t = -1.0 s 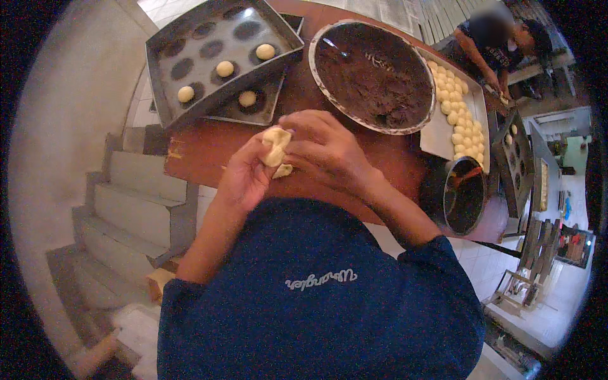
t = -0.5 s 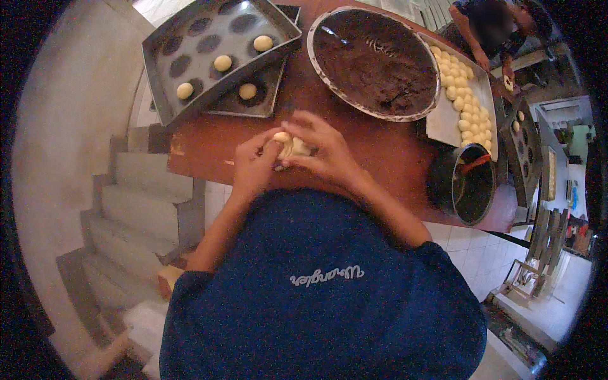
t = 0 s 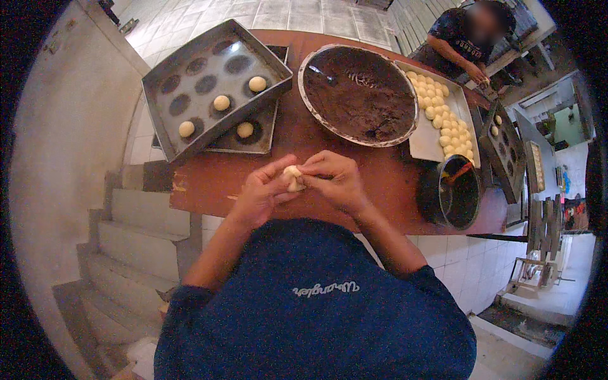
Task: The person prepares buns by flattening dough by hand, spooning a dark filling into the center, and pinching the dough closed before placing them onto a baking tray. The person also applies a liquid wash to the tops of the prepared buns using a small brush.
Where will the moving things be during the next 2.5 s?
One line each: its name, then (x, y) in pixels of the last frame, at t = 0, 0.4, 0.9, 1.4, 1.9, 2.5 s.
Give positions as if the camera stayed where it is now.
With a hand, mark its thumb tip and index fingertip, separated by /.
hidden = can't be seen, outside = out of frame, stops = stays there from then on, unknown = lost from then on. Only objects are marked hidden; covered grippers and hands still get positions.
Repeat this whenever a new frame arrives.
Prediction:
pale filled dough bun: (293, 176) (309, 154) (348, 205) (364, 184) (369, 179) (208, 81)
left hand: (287, 177)/(292, 161) (319, 156)/(316, 148) (297, 202)/(290, 175) (216, 190)/(208, 181) (232, 169)/(223, 165) (242, 168)/(218, 162)
right hand: (304, 183)/(300, 171) (315, 175)/(314, 157) (343, 208)/(347, 196) (359, 182)/(363, 179) (362, 182)/(366, 172) (203, 90)/(206, 77)

